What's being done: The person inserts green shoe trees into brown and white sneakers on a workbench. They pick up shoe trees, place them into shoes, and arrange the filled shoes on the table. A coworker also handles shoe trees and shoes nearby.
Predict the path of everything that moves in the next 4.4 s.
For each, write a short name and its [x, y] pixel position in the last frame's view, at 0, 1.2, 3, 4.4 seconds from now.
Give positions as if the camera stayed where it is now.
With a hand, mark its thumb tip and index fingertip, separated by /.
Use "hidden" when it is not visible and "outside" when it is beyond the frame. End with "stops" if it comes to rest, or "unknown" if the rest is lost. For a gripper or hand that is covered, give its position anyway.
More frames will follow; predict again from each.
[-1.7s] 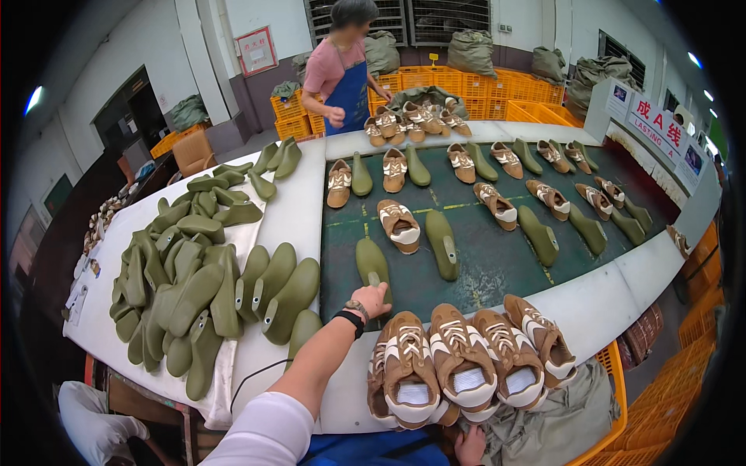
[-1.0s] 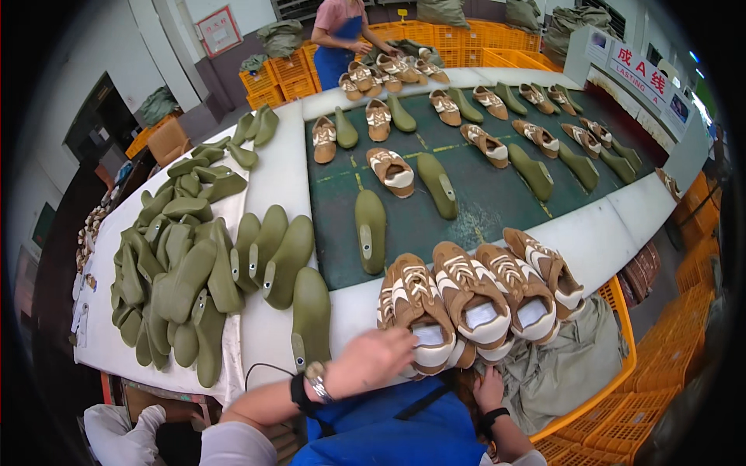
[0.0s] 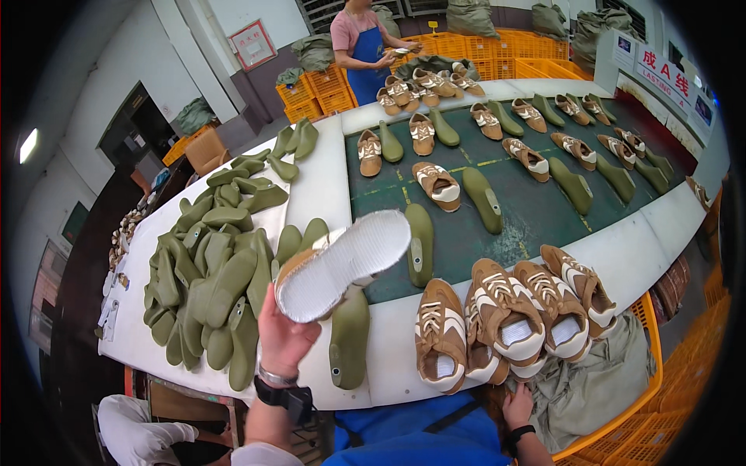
brown and white sneaker: [343, 266] [383, 205] stops
green shoe tree: [312, 236] [312, 236] [312, 236] [323, 276]
left hand: [270, 283]/[297, 275] [445, 339]/[472, 279] [341, 368]/[322, 342] [337, 265]/[337, 245]

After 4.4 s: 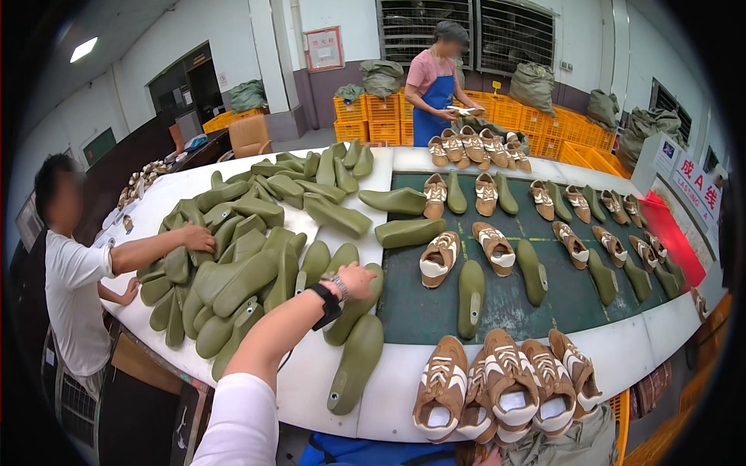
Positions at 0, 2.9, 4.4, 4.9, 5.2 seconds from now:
green shoe tree: [354, 305] [341, 285] stops
green shoe tree: hidden [401, 232] [280, 200] stops
green shoe tree: [409, 233] [409, 233] [409, 233] [404, 229] [339, 170]
left hand: [367, 297]/[372, 277] [393, 223]/[393, 237] [407, 249]/[404, 221] [393, 232]/[402, 244] [325, 179]/[330, 189]

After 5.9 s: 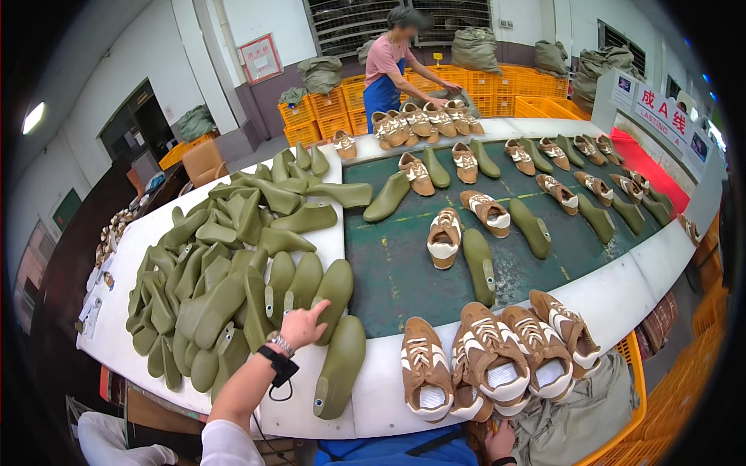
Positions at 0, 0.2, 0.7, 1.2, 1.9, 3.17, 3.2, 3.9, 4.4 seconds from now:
green shoe tree: [332, 299] [363, 284] [394, 274] [394, 274] [394, 274] [408, 269] [409, 270] [424, 262] [424, 262]
brown and white sneaker: [425, 368] [425, 368] [425, 368] [425, 368] [425, 368] [425, 368] [425, 368] [425, 368] [401, 369]
left hand: [323, 326]/[325, 304] [363, 300]/[365, 280] [385, 313]/[392, 280] [337, 409]/[337, 383] [334, 406]/[341, 389] [336, 405]/[338, 385] [337, 405]/[340, 385] [353, 408]/[356, 389] [364, 418]/[360, 406]
right hand: [490, 433]/[503, 420] [486, 430]/[497, 421] [481, 432]/[494, 421] [536, 445]/[525, 429] [451, 261]/[456, 256] [417, 280]/[420, 254] [414, 290]/[417, 261] [434, 408]/[427, 389] [406, 408]/[408, 399]

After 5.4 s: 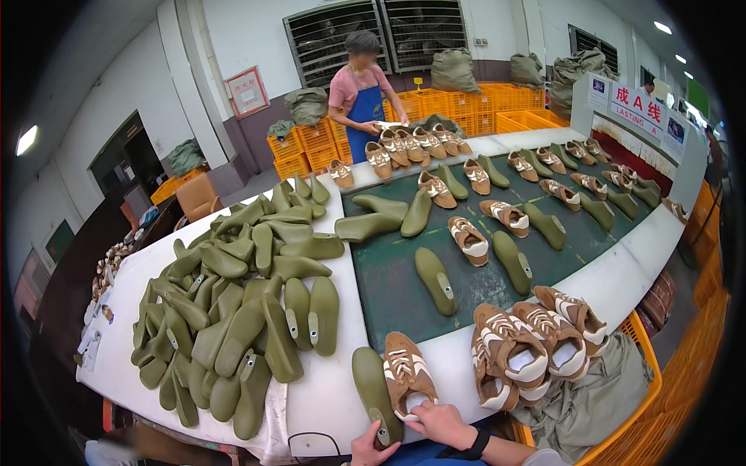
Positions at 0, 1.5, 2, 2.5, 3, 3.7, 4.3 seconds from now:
green shoe tree: [375, 394] [382, 398] [379, 395] [380, 395] [381, 393] [395, 387] [397, 381]
brown and white sneaker: [409, 375] [391, 264] [397, 261] [405, 261] [408, 247] stops
green shoe tree: [367, 226] [367, 226] [367, 226] [367, 226] [367, 226] [383, 235] [390, 236]
left hand: [399, 441]/[380, 417] [405, 453]/[391, 435] [402, 451]/[389, 439] [402, 452]/[391, 439] [406, 453]/[389, 433] [393, 453]/[387, 445] [399, 445]/[401, 450]
right hand: [409, 424]/[418, 415] [399, 281]/[399, 278] [402, 280]/[402, 276] [410, 267]/[413, 261] [377, 310]/[370, 302] [361, 245]/[370, 246] [391, 256]/[407, 234]

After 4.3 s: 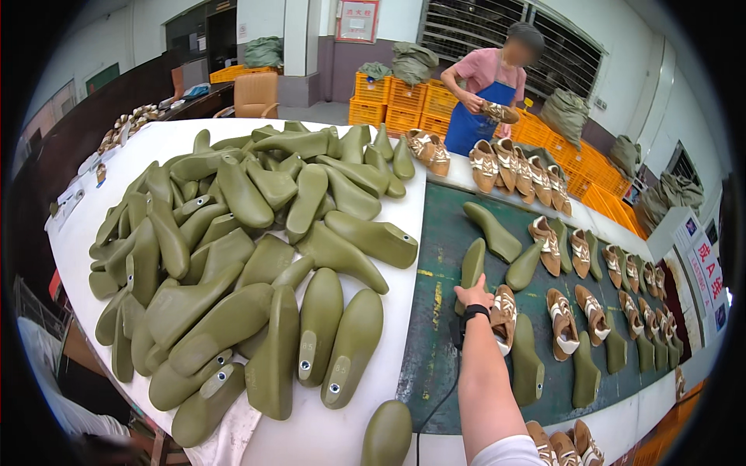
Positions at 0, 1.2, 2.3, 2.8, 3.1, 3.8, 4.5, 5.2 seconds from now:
green shoe tree: [387, 437] [369, 428] [373, 427] [372, 422] [368, 421] [363, 433] [361, 408] [357, 406]
green shoe tree: [471, 270] [323, 191] stops
green shoe tree: [525, 266] [525, 267] [438, 182] [450, 224] [433, 217] [445, 221] stops
green shoe tree: [494, 232] [494, 232] [494, 232] [494, 232] [494, 232] [494, 232] [506, 232] [491, 253]
left hand: outside outside/[342, 460] outside/[343, 461] outside/[337, 460] outside/[333, 461] outside outside [349, 463]/[346, 460]
right hand: [455, 290]/[486, 274] [524, 271]/[518, 281] [439, 201]/[428, 197] [447, 236]/[445, 238] [431, 232]/[427, 232] [535, 319]/[534, 314] [511, 267]/[516, 249] [490, 244]/[496, 257]

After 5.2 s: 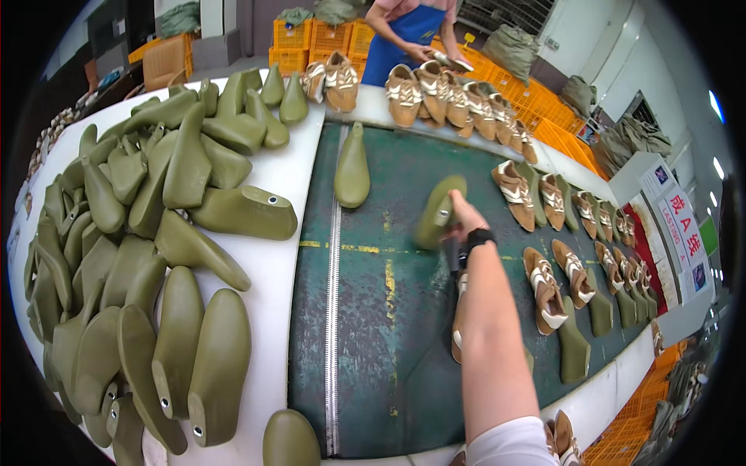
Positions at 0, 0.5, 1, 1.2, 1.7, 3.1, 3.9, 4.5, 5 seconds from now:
green shoe tree: [291, 442] [285, 430] [274, 422] [270, 422] [274, 423] [363, 367] [382, 404] stops
green shoe tree: [439, 212] [398, 211] [435, 182] [449, 184] [496, 202] [509, 213] stops
right hand: [437, 196]/[447, 211] [416, 237]/[431, 206] [430, 213]/[455, 200] [443, 216]/[468, 209] [490, 234]/[495, 222] [361, 383]/[358, 374] [338, 455]/[331, 435] outside outside

